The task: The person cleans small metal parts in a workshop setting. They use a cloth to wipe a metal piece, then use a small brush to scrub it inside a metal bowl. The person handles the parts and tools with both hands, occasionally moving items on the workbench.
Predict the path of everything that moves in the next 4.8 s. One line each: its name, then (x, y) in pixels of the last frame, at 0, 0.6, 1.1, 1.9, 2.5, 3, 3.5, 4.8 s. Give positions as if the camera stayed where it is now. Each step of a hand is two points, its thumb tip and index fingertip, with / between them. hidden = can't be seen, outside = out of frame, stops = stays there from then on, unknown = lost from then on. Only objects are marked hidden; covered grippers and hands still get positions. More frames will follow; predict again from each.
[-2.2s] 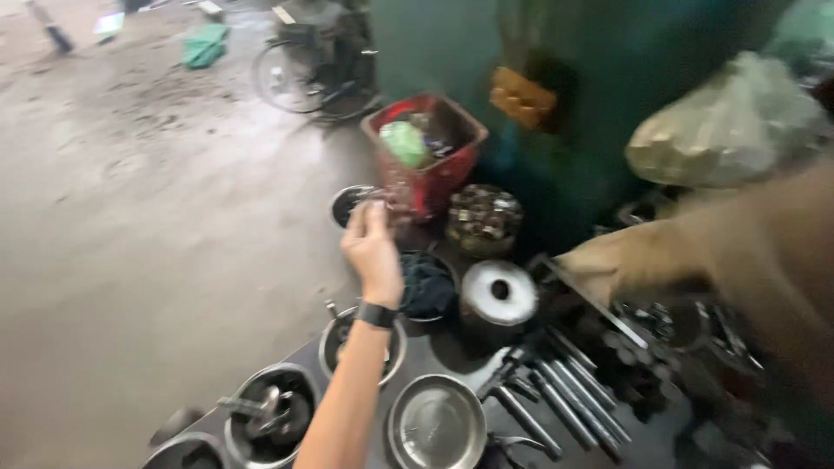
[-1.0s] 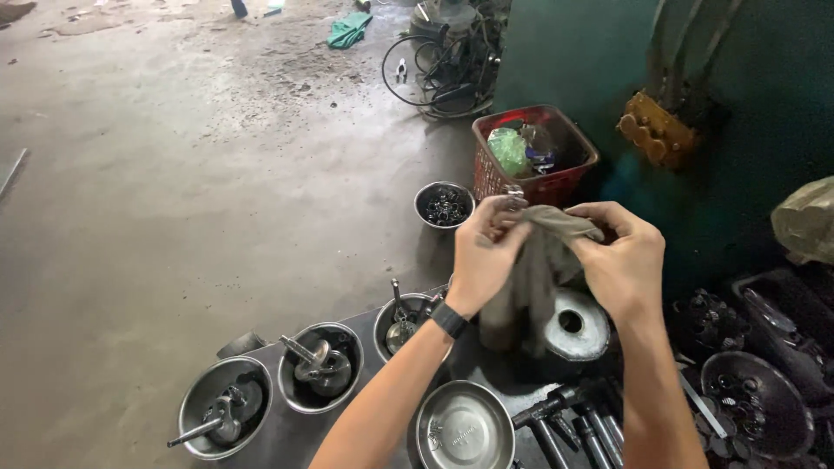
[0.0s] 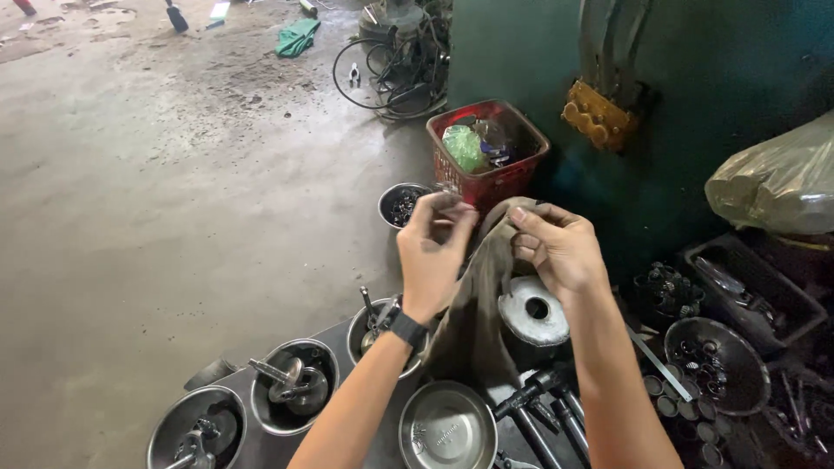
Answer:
grey-brown cloth rag: (482, 293) (476, 286) (464, 286) (466, 290) (485, 278) (483, 285) (478, 286) (524, 256)
small metal bearing cage: (446, 193) (471, 207) (445, 198) (400, 199) (467, 214) (483, 230) (479, 219) (524, 214)
left hand: (470, 213)/(459, 201) (482, 233)/(480, 216) (462, 215)/(459, 206) (415, 206)/(414, 200) (467, 227)/(470, 223) (482, 243)/(490, 238) (468, 230)/(476, 226) (511, 225)/(508, 210)
right hand: (521, 213)/(519, 212) (507, 213)/(511, 217) (483, 251)/(486, 242) (496, 269)/(480, 264) (512, 217)/(486, 211) (497, 228)/(493, 221) (492, 235)/(488, 222) (556, 219)/(536, 216)

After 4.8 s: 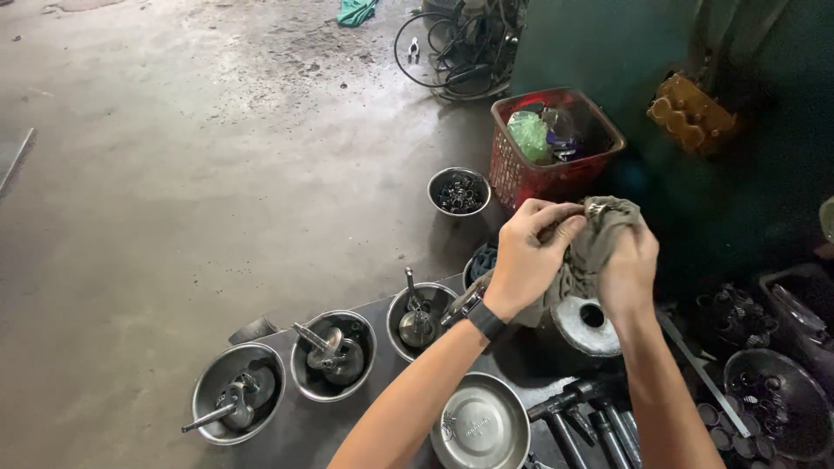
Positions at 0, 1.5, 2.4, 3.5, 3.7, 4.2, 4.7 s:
grey-brown cloth rag: (584, 254) (579, 261) (574, 267) (570, 276) (575, 286) (537, 297) (554, 298)
small metal bearing cage: (593, 210) (583, 207) (580, 202) (556, 226) (556, 246) (567, 238) (578, 241)
left hand: (579, 220)/(577, 203) (576, 225)/(578, 216) (575, 219)/(576, 211) (545, 236)/(543, 229) (551, 252)/(550, 251) (559, 246)/(560, 244) (569, 242)/(572, 238)
right hand: (626, 218)/(603, 213) (589, 222)/(584, 215) (586, 224)/(583, 209) (582, 247)/(584, 217) (563, 260)/(574, 239) (572, 244)/(577, 229) (579, 247)/(593, 230)

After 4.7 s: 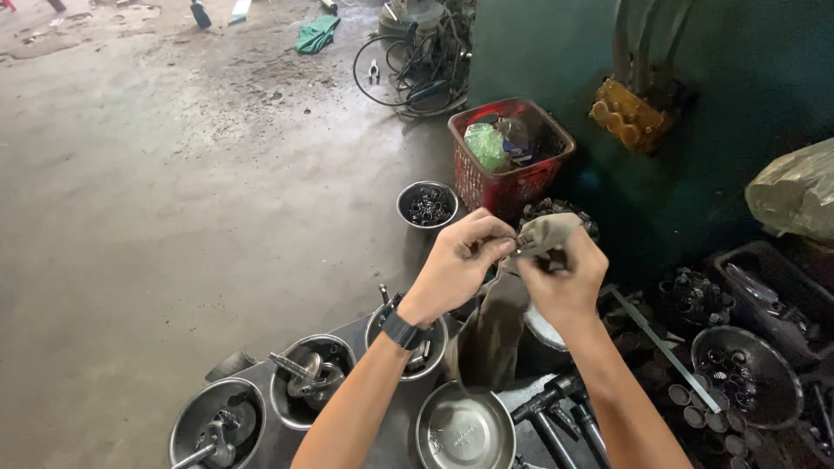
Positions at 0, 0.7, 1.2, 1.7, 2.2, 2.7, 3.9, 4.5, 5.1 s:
small metal bearing cage: (520, 244) (532, 243) (527, 243) (519, 244) (522, 244) (520, 240) (510, 233) (494, 235) (507, 231)
left hand: (511, 245)/(513, 242) (519, 249)/(523, 244) (516, 252)/(517, 246) (509, 247)/(511, 245) (514, 250)/(519, 245) (512, 246)/(513, 242) (500, 240)/(505, 237) (491, 227)/(496, 236) (498, 236)/(506, 232)
right hand: (523, 249)/(534, 232) (537, 243)/(537, 226) (530, 247)/(533, 231) (521, 252)/(531, 232) (530, 250)/(531, 232) (525, 244)/(522, 231) (531, 252)/(527, 241) (518, 247)/(510, 227) (513, 250)/(521, 221)

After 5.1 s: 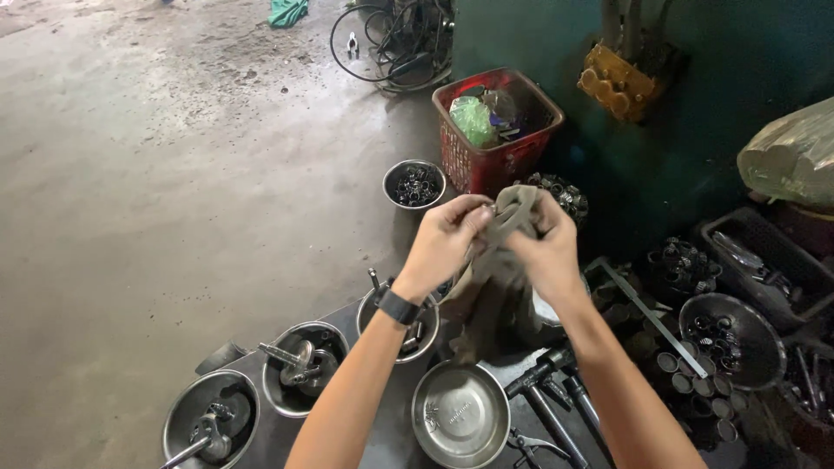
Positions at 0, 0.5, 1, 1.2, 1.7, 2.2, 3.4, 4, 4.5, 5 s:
grey-brown cloth rag: (498, 267) (491, 277) (493, 278) (495, 275) (494, 275) (496, 277) (491, 282) (498, 285) stops
left hand: (485, 215)/(494, 211) (472, 204)/(484, 211) (475, 209)/(483, 209) (485, 219)/(491, 212) (474, 207)/(485, 220) (487, 220)/(494, 189) (487, 213)/(492, 189) (505, 218)/(507, 215) (501, 218)/(507, 212) (511, 224)/(514, 222)
right hand: (501, 229)/(508, 199) (500, 232)/(507, 198) (504, 227)/(510, 196) (502, 230)/(508, 201) (495, 236)/(502, 202) (519, 210)/(507, 209) (511, 214)/(493, 213) (522, 202)/(508, 199) (514, 214)/(512, 199) (530, 203)/(524, 205)

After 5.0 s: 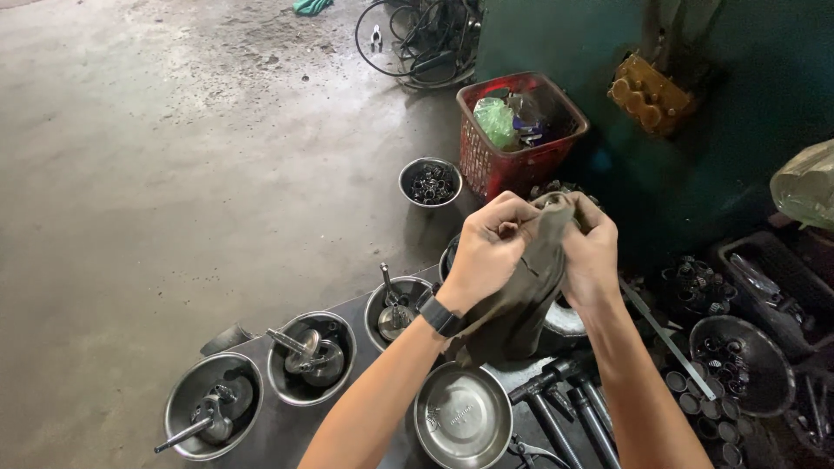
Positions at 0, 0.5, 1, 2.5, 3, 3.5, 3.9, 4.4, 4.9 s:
grey-brown cloth rag: (524, 284) (528, 278) (537, 274) outside hidden hidden hidden hidden hidden
small metal bearing cage: (533, 203) (531, 202) hidden (827, 231) (588, 289) (474, 316) (379, 425) (389, 407) (401, 385)
shallow round steel dish: (464, 414) (464, 414) (464, 414) (464, 414) (464, 414) (464, 414) (445, 393) (450, 382) (450, 382)
left hand: (541, 226)/(544, 223) (514, 201)/(528, 200) (471, 235)/(471, 253) outside/(832, 262) unknown
right hand: (560, 206)/(553, 208) (567, 210)/(557, 201) (610, 191)/(596, 192) outside unknown

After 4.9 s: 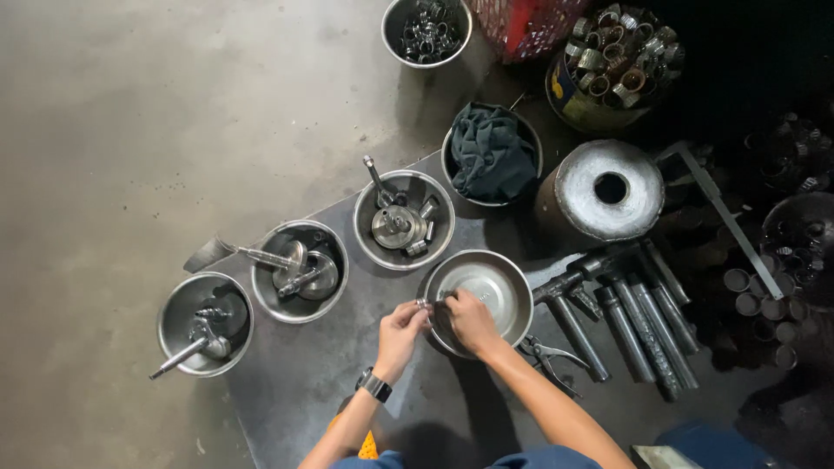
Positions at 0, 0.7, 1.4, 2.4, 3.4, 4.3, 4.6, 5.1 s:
small metal bearing cage: (424, 305) (432, 306) (443, 303) (439, 304) (427, 304) (440, 305) (444, 305) (435, 301)
left hand: (421, 310)/(428, 306) (425, 309)/(432, 298) (440, 319)/(446, 311) (435, 314)/(442, 305) (424, 312)/(431, 304) (439, 317)/(443, 309) (444, 320)/(447, 311) (434, 313)/(439, 304)
right hand: (449, 310)/(449, 306) (457, 309)/(462, 303) (448, 309)/(452, 306) (454, 303)/(448, 298) (455, 322)/(457, 306) (447, 309)/(446, 305) (449, 309)/(451, 305) (460, 328)/(465, 321)

